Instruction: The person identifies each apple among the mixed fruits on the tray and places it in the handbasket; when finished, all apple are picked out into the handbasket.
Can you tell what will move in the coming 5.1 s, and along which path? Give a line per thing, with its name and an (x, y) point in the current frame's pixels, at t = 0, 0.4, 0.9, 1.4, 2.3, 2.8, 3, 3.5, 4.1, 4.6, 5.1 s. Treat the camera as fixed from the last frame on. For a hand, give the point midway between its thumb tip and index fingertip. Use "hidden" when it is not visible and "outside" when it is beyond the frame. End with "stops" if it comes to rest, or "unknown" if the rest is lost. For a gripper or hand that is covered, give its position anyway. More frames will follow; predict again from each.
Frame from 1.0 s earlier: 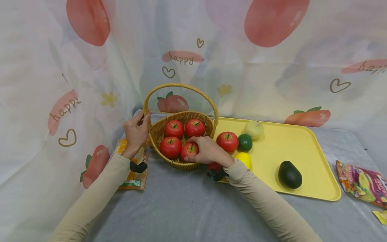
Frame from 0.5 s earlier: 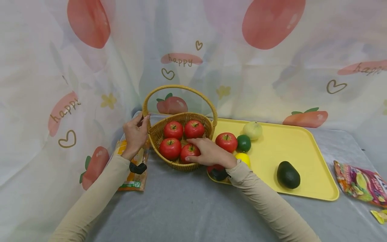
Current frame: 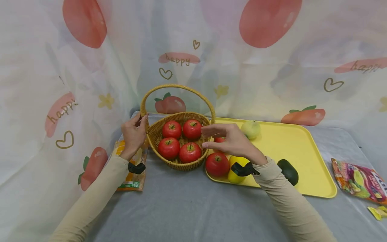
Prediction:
red apple: (221, 141) (221, 141) (221, 141) (224, 141) (225, 133) (224, 135) (221, 135) (197, 140) (175, 133) (165, 128) (160, 127)
right hand: (209, 138) (232, 120) (233, 128) (230, 140) (229, 132) (229, 133) (226, 133) (202, 137) (180, 131) (170, 125) (165, 125)

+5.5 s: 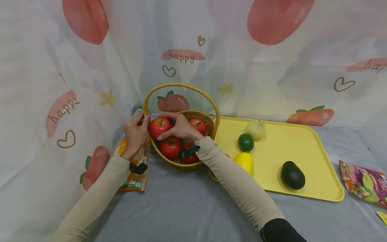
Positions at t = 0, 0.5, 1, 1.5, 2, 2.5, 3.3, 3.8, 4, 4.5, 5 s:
red apple: (215, 172) (215, 172) (215, 172) (215, 172) (215, 172) (215, 172) (215, 172) (232, 173) (232, 173) (233, 172) (239, 170)
right hand: (165, 126) (166, 127) (167, 131) (170, 129) (189, 132) (217, 148) (227, 160) (225, 165) (226, 166) (227, 163) (229, 156)

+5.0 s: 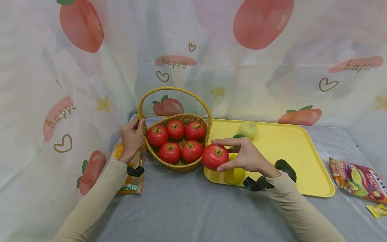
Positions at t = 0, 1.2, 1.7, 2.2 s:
red apple: (215, 157) (182, 138) (178, 134) (177, 130)
right hand: (221, 155) (189, 136) (183, 131) (183, 129)

